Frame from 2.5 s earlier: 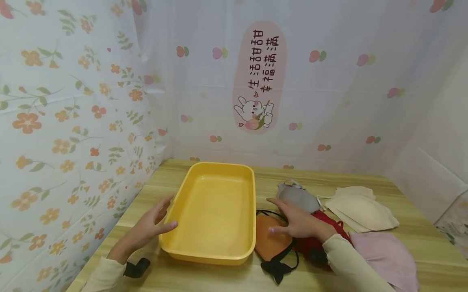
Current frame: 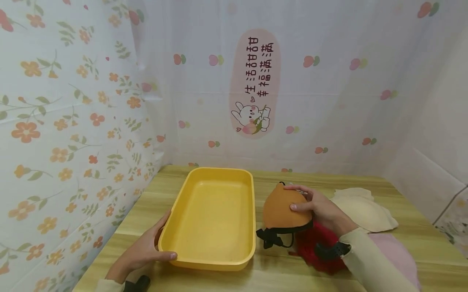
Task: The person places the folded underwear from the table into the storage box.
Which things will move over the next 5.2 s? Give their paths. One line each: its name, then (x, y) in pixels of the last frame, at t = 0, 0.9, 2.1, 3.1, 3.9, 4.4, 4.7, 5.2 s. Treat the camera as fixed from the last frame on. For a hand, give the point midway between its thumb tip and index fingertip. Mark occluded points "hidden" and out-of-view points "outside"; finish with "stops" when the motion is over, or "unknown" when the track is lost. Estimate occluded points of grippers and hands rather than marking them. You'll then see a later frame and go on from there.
orange bra with black straps: (284, 211) (271, 184) (221, 181) (213, 192) stops
right hand: (288, 196) (277, 171) (233, 171) (225, 189) (226, 187) (226, 179) (230, 173) (267, 174)

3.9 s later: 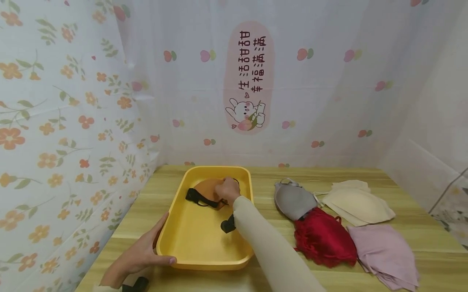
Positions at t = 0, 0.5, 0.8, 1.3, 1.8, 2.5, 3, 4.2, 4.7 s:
right hand: (223, 185) (222, 178) (227, 171) (264, 171) (285, 185) (301, 192) (298, 194) (291, 187) (292, 179)

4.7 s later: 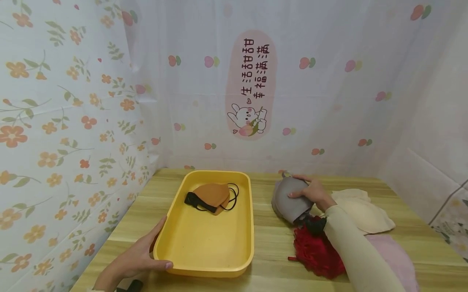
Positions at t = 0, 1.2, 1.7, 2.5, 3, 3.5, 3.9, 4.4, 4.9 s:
gray bra: (291, 200) (284, 181) (279, 174) (256, 168) (243, 168) (230, 174) (220, 180) (213, 185) (207, 190)
right hand: (293, 185) (291, 167) (284, 159) (265, 153) (253, 154) (240, 160) (229, 167) (225, 174) (219, 183)

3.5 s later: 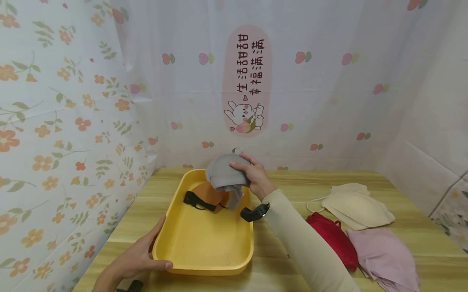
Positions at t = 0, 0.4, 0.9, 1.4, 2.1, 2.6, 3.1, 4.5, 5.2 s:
gray bra: (227, 173) (216, 179) (210, 184) (205, 189) (204, 195) stops
red lace bra: (335, 239) (335, 239) (335, 239) (335, 239) (335, 239) (335, 239) (335, 239) (335, 239) (317, 242)
right hand: (237, 158) (227, 165) (222, 172) (217, 181) (216, 190) (219, 185) (225, 182) (310, 221) (326, 233)

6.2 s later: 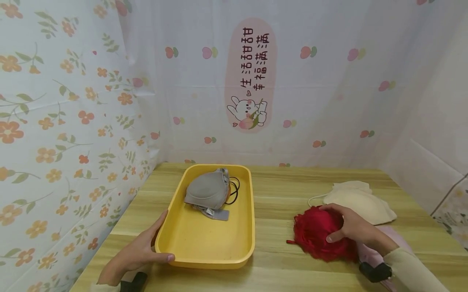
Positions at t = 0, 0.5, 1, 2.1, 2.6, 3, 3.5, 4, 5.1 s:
red lace bra: (322, 234) (320, 228) (317, 219) (284, 199) (262, 207) (240, 214) (221, 224) (215, 236) (207, 238)
right hand: (325, 225) (325, 215) (326, 206) (296, 187) (271, 193) (248, 200) (229, 211) (221, 223) (217, 232)

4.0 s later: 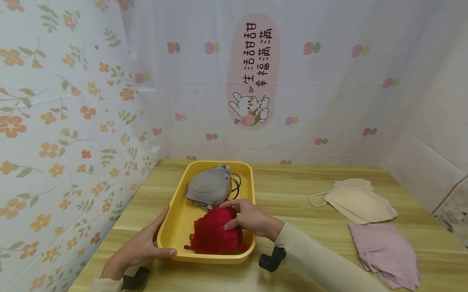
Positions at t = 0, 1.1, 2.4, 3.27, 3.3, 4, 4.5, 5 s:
right hand: (222, 219) (218, 229) (261, 176) (315, 160) (317, 160) (348, 174) (366, 194) (370, 197)

